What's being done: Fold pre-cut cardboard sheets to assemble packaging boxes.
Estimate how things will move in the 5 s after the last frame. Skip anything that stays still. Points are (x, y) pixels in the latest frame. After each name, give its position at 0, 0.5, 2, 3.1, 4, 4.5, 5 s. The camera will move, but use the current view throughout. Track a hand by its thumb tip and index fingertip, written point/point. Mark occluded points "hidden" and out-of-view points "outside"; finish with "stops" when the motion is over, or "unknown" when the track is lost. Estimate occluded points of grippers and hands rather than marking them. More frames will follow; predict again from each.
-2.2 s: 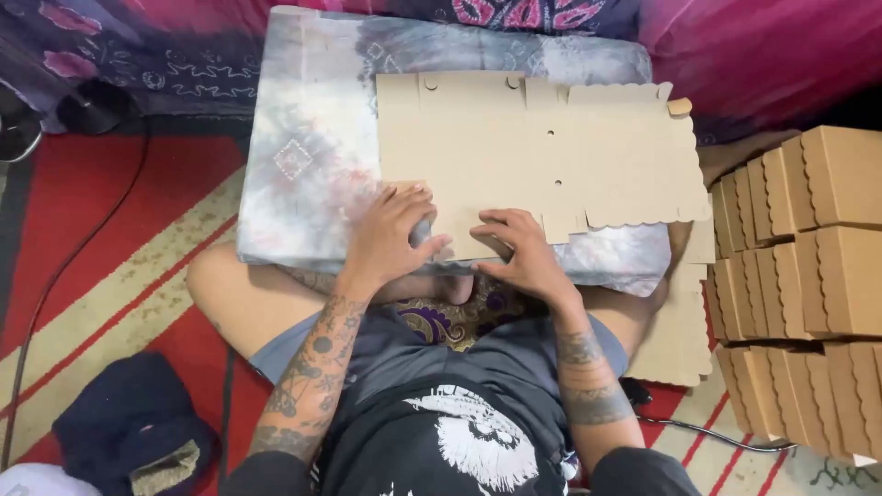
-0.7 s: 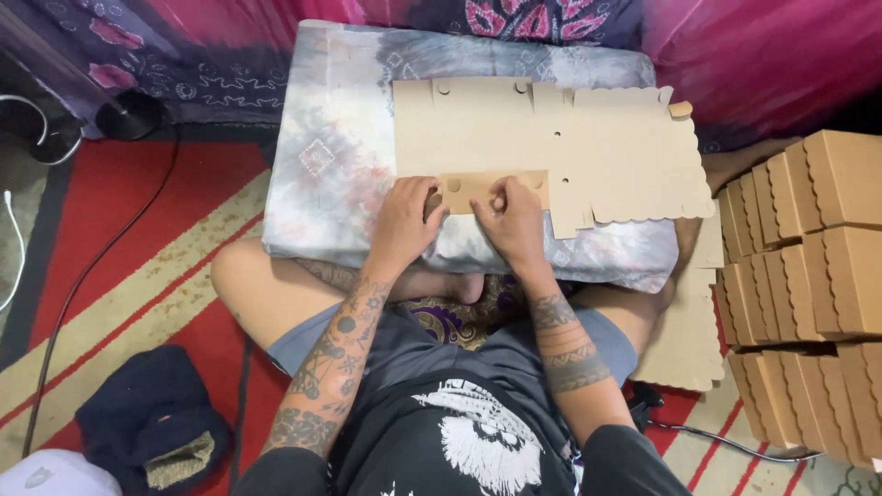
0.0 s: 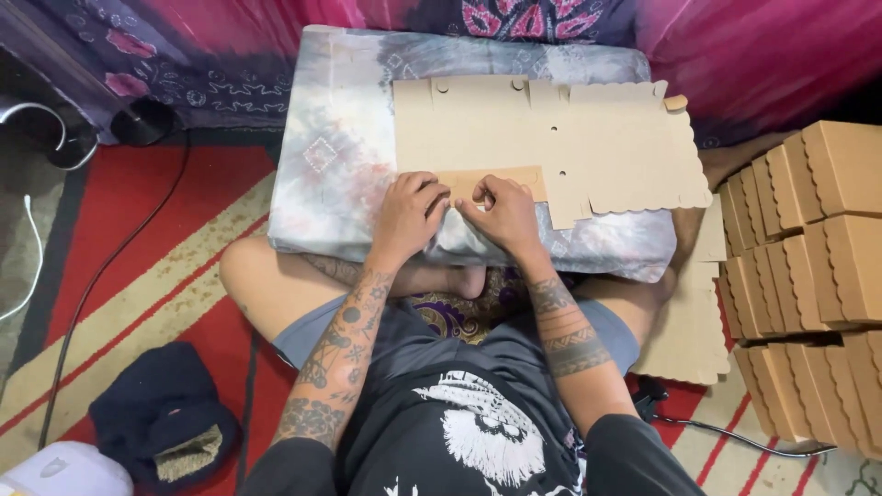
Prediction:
flat pre-cut cardboard box sheet: (546, 152) (546, 152) (545, 153) (530, 153) stops
left hand: (447, 201)/(446, 194) (448, 204)/(431, 170) (473, 197)/(469, 169) (482, 224)/(473, 215) (492, 249)/(494, 212) (491, 243)/(491, 218) (487, 238)/(492, 215)
right hand: (458, 206)/(478, 200) (458, 213)/(477, 206) (482, 210)/(488, 201) (511, 202)/(514, 197) (517, 208)/(522, 201) stops

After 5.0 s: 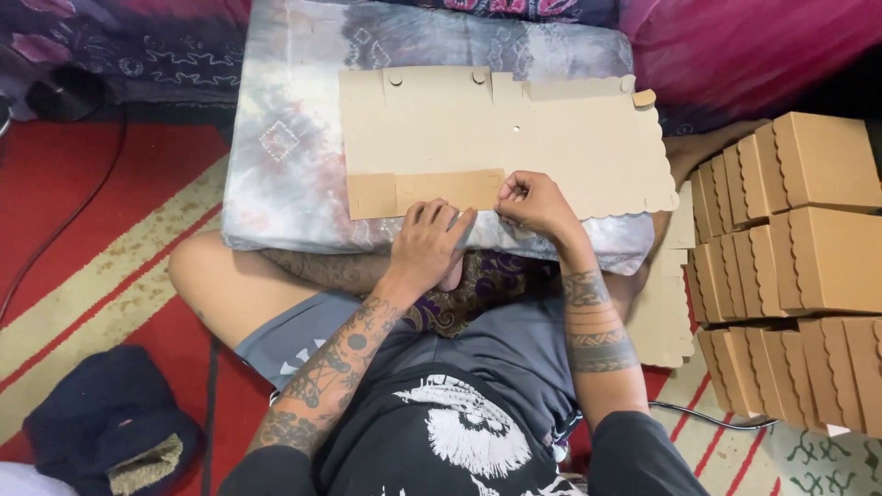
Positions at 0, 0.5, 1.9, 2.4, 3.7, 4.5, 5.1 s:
flat pre-cut cardboard box sheet: (506, 149) (508, 152) (511, 142) (512, 144) (516, 141) (491, 164) (470, 170)
left hand: (465, 235)/(470, 212) (467, 239)/(470, 214) (439, 219)/(431, 202) (419, 203)/(412, 195) (414, 198)/(411, 185) (514, 258)/(501, 219) (479, 220)/(473, 179)
right hand: (497, 208)/(501, 198) (495, 211)/(502, 201) (481, 211)/(487, 202) (478, 206)/(485, 205) (487, 194)/(493, 188) (535, 244)/(534, 213) (504, 227)/(508, 220)

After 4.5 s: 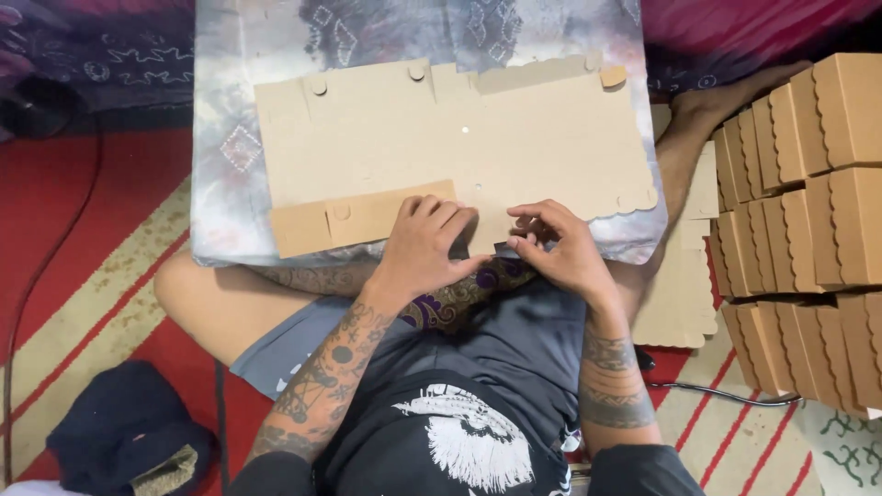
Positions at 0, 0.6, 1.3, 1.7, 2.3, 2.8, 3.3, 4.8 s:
flat pre-cut cardboard box sheet: (458, 157) (436, 165) (434, 161) (434, 163) stops
left hand: (490, 259)/(475, 217) (451, 220)/(440, 175) (453, 215)/(436, 178) (441, 201)/(436, 181) (460, 207)/(439, 182) (464, 220)/(442, 181) (462, 217)/(441, 178) (465, 231)/(444, 184)
right hand: (512, 243)/(509, 209) (480, 224)/(484, 215) (461, 228)/(469, 222) (454, 230)/(459, 223) (471, 231)/(474, 221) (482, 229)/(491, 224) (476, 223)/(489, 222) (470, 222)/(474, 218)

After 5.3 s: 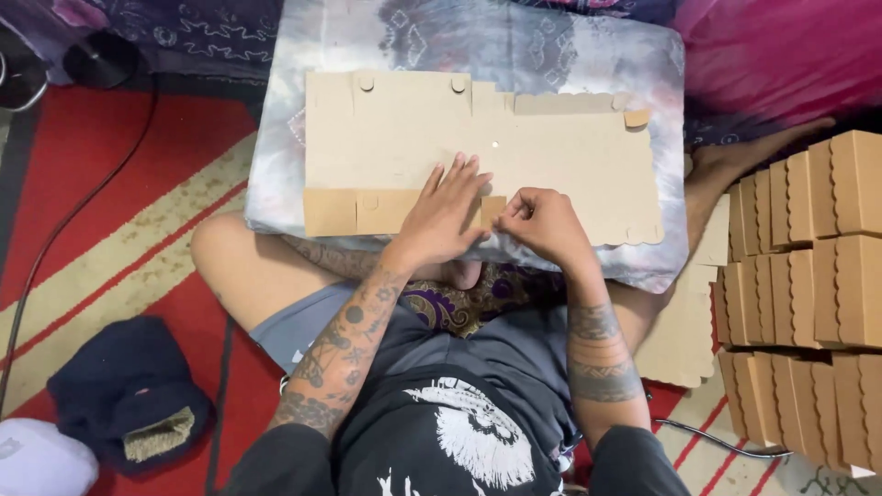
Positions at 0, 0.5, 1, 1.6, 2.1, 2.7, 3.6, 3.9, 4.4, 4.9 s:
flat pre-cut cardboard box sheet: (482, 164) (491, 165) (490, 164) (495, 160) (495, 159) (500, 154) (502, 157) (503, 157) (531, 144) (532, 143)
left hand: (490, 235)/(491, 174) (451, 186)/(445, 143) (478, 218)/(457, 167) (469, 215)/(448, 153) (457, 212)/(430, 162) (463, 206)/(438, 160) (397, 210)/(379, 182) (414, 208)/(391, 170) (463, 195)/(449, 145) (427, 160)/(429, 143)
right hand: (499, 223)/(503, 224) (503, 231)/(507, 230) (499, 226)/(502, 222) (483, 222)/(492, 221) (484, 222)/(493, 220) (478, 220)/(485, 218) (478, 219)/(487, 217) (481, 220)/(487, 215) (477, 188)/(481, 186) (481, 186)/(486, 182)

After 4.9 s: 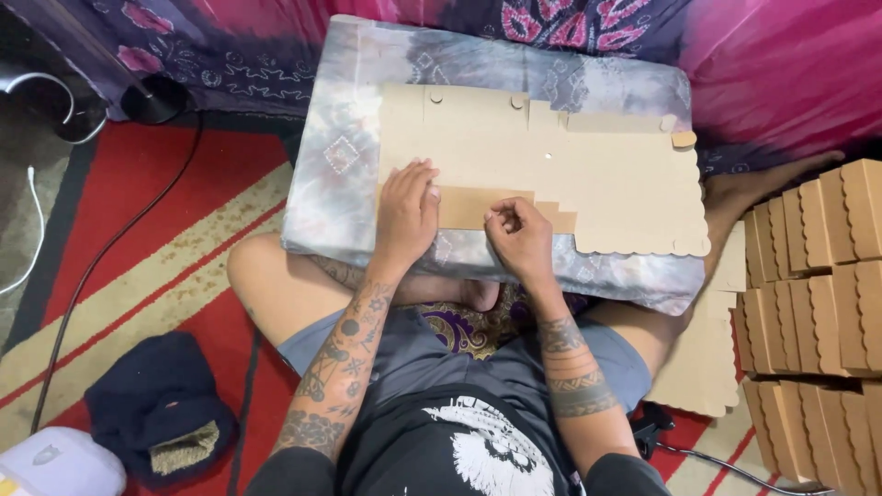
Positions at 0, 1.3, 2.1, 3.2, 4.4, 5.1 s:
flat pre-cut cardboard box sheet: (536, 174) (535, 172) (531, 175) (511, 175) (446, 177) (443, 179)
left hand: (436, 190)/(439, 173) (467, 220)/(462, 201) (427, 198)/(408, 174) (506, 243)/(501, 210) (499, 229)/(486, 192) (536, 261)/(546, 232)
right hand: (488, 214)/(493, 210) (476, 232)/(480, 231) (444, 223)/(450, 224) (504, 255)/(510, 212) (517, 247)/(524, 221) (532, 266)/(548, 233)

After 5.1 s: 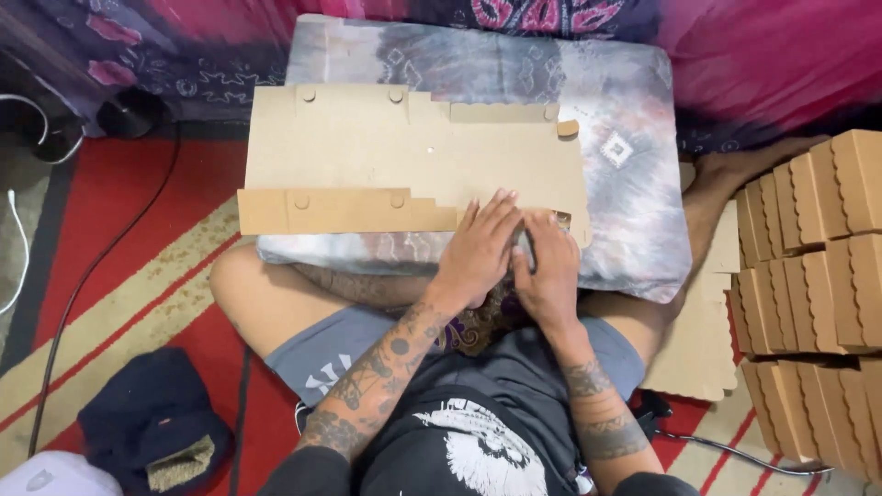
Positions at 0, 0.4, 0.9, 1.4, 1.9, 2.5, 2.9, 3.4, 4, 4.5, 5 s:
flat pre-cut cardboard box sheet: (418, 165) (416, 165) (416, 165) (417, 165) (398, 165) (395, 157) (389, 154) (388, 152) (387, 155) (403, 181) (697, 97)
left hand: (516, 242)/(524, 213) (521, 242)/(517, 208) (531, 257)/(513, 208) (526, 256)/(515, 212) (485, 244)/(478, 230) (522, 249)/(528, 224) (537, 263)/(528, 218) (531, 273)/(528, 229) (512, 272)/(524, 234) (524, 295)/(528, 283) (495, 203)/(498, 201)
right hand: (514, 248)/(527, 214) (559, 214)/(572, 193) (533, 230)/(541, 209) (542, 225)/(559, 202) (555, 255)/(564, 221) (520, 287)/(534, 252) (533, 235)/(549, 229) (542, 246)/(536, 236) (537, 236)/(551, 203) (495, 184)/(502, 177) (601, 184)/(607, 181)

